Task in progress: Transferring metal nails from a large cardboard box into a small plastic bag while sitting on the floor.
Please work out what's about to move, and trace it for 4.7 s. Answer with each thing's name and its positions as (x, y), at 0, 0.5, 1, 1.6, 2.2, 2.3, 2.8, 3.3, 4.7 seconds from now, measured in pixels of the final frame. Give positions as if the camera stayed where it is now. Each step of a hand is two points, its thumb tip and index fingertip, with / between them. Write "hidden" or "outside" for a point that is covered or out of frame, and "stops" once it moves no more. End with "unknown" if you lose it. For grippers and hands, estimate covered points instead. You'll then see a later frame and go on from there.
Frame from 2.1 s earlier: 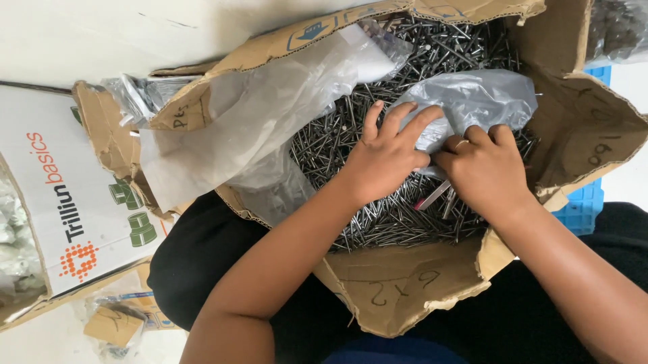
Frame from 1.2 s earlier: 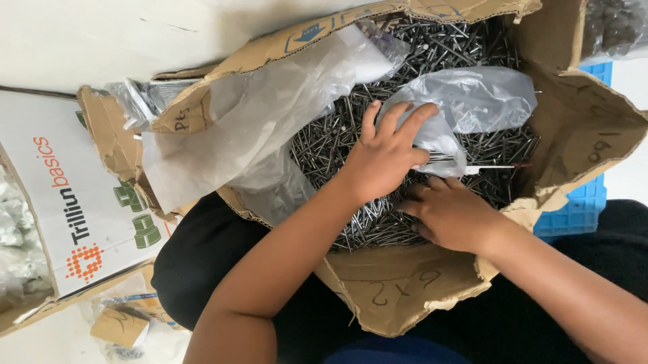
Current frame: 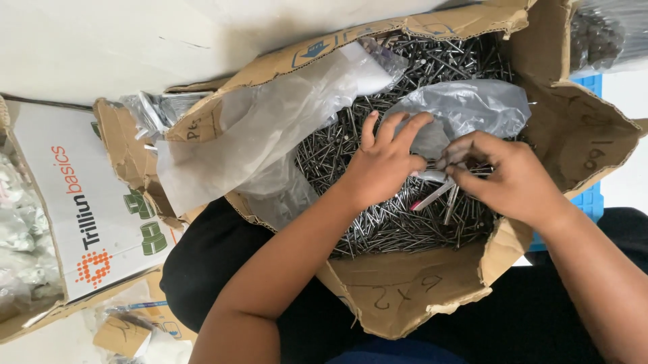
small bunch of metal nails: hidden hidden hidden hidden (425, 233) (428, 225) (442, 161) hidden hidden
left hand: (402, 169)/(413, 172) (406, 168)/(410, 176) (417, 168)/(411, 168) (418, 165)/(414, 166) (414, 167)/(412, 165) (413, 166)/(412, 165) (412, 163)/(414, 169) (413, 160)/(410, 166) (418, 163)/(411, 164)
right hand: (456, 177)/(451, 157) (451, 172)/(446, 163) (440, 172)/(438, 170) (435, 238)/(428, 230) (429, 236)/(412, 230) (438, 238)/(407, 224) (448, 174)/(441, 160) (450, 172)/(441, 163) (442, 232)/(438, 229)

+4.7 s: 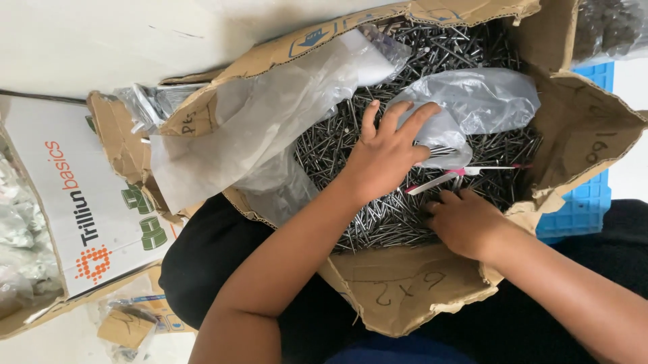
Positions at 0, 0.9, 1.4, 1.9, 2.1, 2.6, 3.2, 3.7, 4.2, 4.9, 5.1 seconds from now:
small bunch of metal nails: hidden hidden hidden hidden hidden hidden hidden hidden hidden (425, 214) (475, 172)
left hand: (420, 156)/(413, 158) (414, 157)/(417, 159) (419, 161)/(418, 161) (419, 171)/(420, 174) (419, 167)/(416, 172) (414, 141)/(404, 153) (415, 142)/(408, 154) (418, 151)/(412, 154) (419, 153)/(415, 160) (415, 159)/(412, 157) (414, 158)/(413, 161)
right hand: (444, 227)/(440, 223) (451, 167)/(445, 155) (450, 156)/(450, 142) (454, 161)/(445, 153) (453, 157)/(445, 149) (454, 151)/(438, 149) (446, 154)/(441, 150) (428, 240)/(413, 229) (424, 237)/(405, 218) (432, 220)/(422, 213) (481, 181)/(462, 174)

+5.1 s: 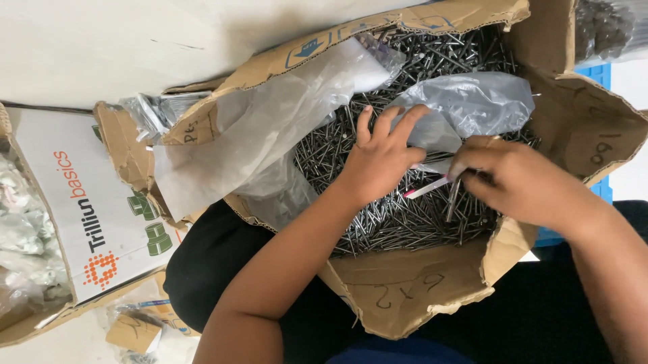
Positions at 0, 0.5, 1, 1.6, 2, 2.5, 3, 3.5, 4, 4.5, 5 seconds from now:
small bunch of metal nails: (468, 175) (458, 151) (438, 160) hidden hidden hidden hidden hidden hidden hidden hidden
small bunch of metal nails: hidden hidden hidden hidden hidden hidden hidden hidden (421, 214) (467, 136) (450, 152)
right hand: (474, 183)/(456, 177) (464, 158)/(453, 149) (461, 171)/(444, 159) (464, 158)/(457, 149) (463, 160)/(459, 154) (444, 176)/(455, 158) (432, 241)/(425, 225) (425, 240)/(418, 219) (415, 226)/(412, 218) (456, 146)/(464, 115) (442, 159)/(456, 154)

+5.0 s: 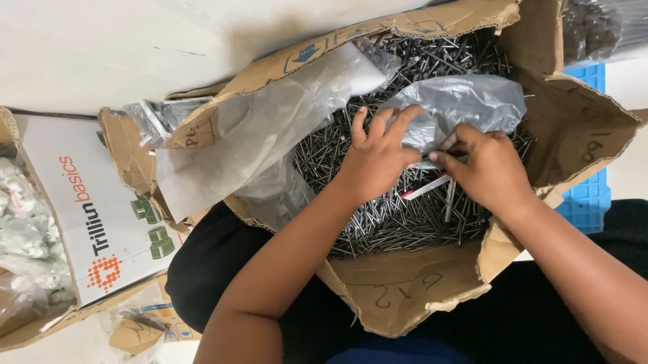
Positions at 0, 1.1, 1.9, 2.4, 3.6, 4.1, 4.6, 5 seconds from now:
small bunch of metal nails: hidden hidden hidden hidden hidden (465, 129) (444, 151) hidden
left hand: (408, 156)/(409, 162) (404, 166)/(408, 171) (409, 164)/(406, 168) (410, 165)/(410, 169) (407, 173)/(414, 168) (405, 171)/(408, 177) stops
right hand: (437, 158)/(451, 154) (474, 163)/(463, 154) (433, 230)/(430, 233) (438, 234)/(437, 233) (411, 252)/(400, 238) (466, 136)/(467, 106) (438, 161)/(449, 158) (454, 153)/(461, 146)

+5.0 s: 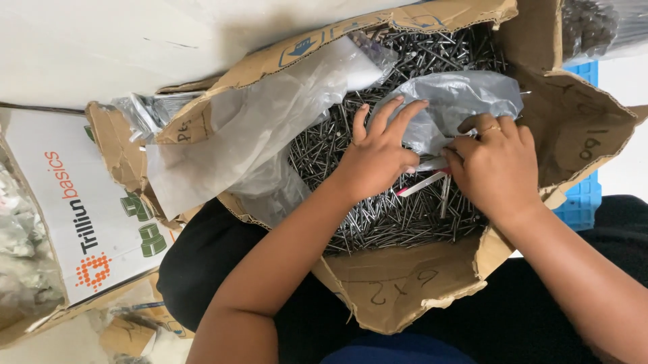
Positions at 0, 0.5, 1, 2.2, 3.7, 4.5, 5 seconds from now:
right hand: (452, 149)/(459, 142) (451, 163)/(452, 154) (459, 163)/(453, 153) (440, 224)/(434, 221) (445, 173)/(440, 159) (446, 162)/(440, 156) (435, 175)/(430, 166)

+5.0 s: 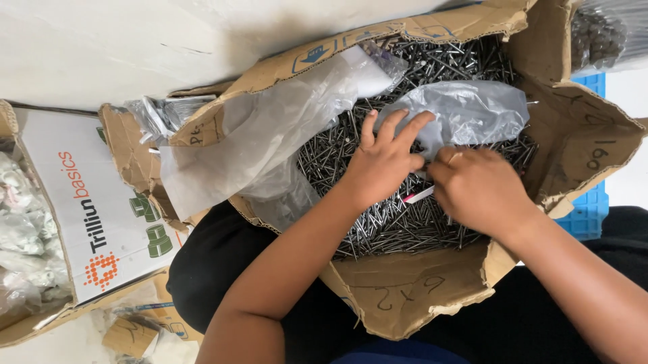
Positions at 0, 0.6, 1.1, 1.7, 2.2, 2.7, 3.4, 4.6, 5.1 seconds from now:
small bunch of metal nails: hidden hidden hidden hidden hidden (425, 216) (468, 139) (453, 160) hidden
right hand: (441, 182)/(436, 173) (437, 250)/(431, 244) (431, 257)/(424, 237) (429, 237)/(413, 220) (428, 247)/(419, 221) (429, 213)/(414, 214) (466, 144)/(469, 131) (466, 166)/(458, 156) (472, 176)/(458, 171)

